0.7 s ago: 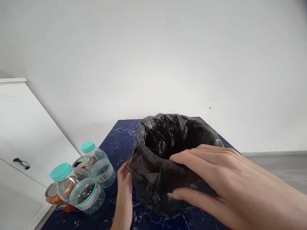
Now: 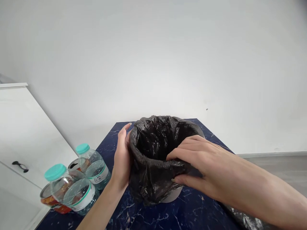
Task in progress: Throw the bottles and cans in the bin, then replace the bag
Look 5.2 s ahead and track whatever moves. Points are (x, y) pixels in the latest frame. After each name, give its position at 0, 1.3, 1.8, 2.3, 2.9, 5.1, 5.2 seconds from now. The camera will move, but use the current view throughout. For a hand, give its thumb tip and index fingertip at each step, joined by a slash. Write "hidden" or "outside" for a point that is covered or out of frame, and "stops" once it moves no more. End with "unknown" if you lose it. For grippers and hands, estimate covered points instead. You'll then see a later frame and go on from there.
clear plastic bottle with teal cap: (94, 167) (94, 167) (97, 149) (148, 131) (186, 109) (158, 148) (158, 148)
black plastic bin bag: (163, 157) hidden (156, 156) stops
left hand: (128, 129)/(133, 123) (88, 144)/(87, 141) (96, 135)/(99, 128) (136, 151)/(129, 126) (157, 190)/(139, 111) unknown

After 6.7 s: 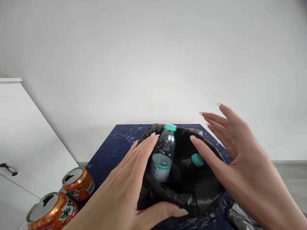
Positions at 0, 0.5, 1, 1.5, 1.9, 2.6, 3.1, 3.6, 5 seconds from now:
orange soda can: (79, 184) (79, 184) (79, 184) (80, 187) (98, 138) (180, 151) (183, 163) (178, 178) (178, 178)
orange soda can: (53, 212) (53, 212) (53, 212) (53, 212) (53, 212) (53, 212) (53, 212) (53, 212) (109, 134)
left hand: (168, 207)/(156, 139) (126, 149)/(126, 126) (88, 169)/(89, 155) (84, 171)/(85, 161) (104, 136)/(93, 132) (174, 191)/(136, 126) (165, 185)/(157, 136) (129, 148)/(127, 131) (108, 153)/(51, 101)
right hand: (195, 141)/(214, 107) (186, 146)/(182, 143) (182, 153)/(179, 154) (185, 153)/(181, 154) (187, 151)/(183, 152) (181, 169)/(182, 134) (190, 153)/(194, 129) (197, 149)/(190, 140) (243, 148)/(225, 140)

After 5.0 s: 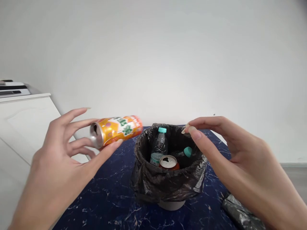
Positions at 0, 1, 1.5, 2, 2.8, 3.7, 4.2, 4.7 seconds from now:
orange soda can: (116, 130) (164, 157) stops
black plastic bin bag: (170, 166) (170, 166) (170, 166) (171, 170) (154, 160) (159, 155) (162, 156) (168, 157)
left hand: (115, 140)/(83, 110) (142, 120)/(144, 117) (134, 131)/(138, 132) (142, 131)/(142, 131) (126, 127)/(116, 123) (123, 125)/(112, 130) (129, 125)/(123, 126) (141, 134)/(140, 137)
right hand: (193, 133)/(188, 130) (190, 126)/(186, 126) (187, 118)/(184, 121) unknown

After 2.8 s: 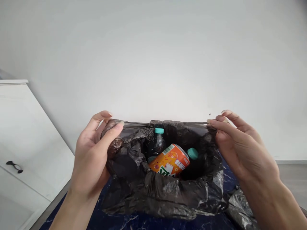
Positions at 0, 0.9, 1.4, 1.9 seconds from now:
black plastic bin bag: (166, 169) (175, 163) stops
left hand: (127, 125)/(113, 118) (121, 121)/(106, 127) (129, 122)/(120, 122) (141, 133)/(139, 136)
right hand: (209, 119)/(223, 115) (218, 118)/(233, 111) (206, 118)/(210, 116) (192, 125)/(187, 129)

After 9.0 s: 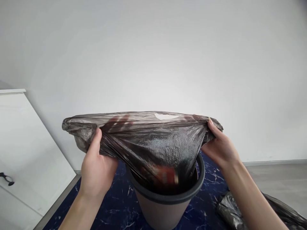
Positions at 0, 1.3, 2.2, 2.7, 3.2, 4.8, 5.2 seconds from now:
black plastic bin bag: (156, 147) (165, 164) (167, 164) (169, 164) (177, 162) (211, 180) (170, 167)
left hand: (99, 129)/(116, 116) (137, 164)/(148, 168) (141, 162)/(158, 155) (148, 161)/(163, 162) (153, 145)/(156, 172) (188, 174)/(224, 176) (269, 213)/(260, 205)
right hand: (207, 118)/(197, 118) (180, 145)/(173, 154) (191, 139)/(187, 157) (199, 129)/(184, 144) (207, 124)/(196, 136) unknown

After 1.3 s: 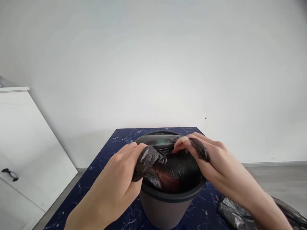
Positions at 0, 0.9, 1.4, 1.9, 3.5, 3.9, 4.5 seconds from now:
black plastic bin bag: (169, 162) (171, 162) (174, 162) (183, 160) (218, 178) (175, 165) (189, 169)
left hand: (141, 161)/(152, 165) (145, 159)/(161, 153) (152, 158)/(168, 160) (159, 142)/(161, 170) (194, 171)/(231, 174) (278, 211)/(266, 204) (198, 198)/(169, 130)
right hand: (184, 144)/(176, 152) (197, 137)/(192, 155) (204, 127)/(189, 142) (213, 122)/(201, 134) unknown

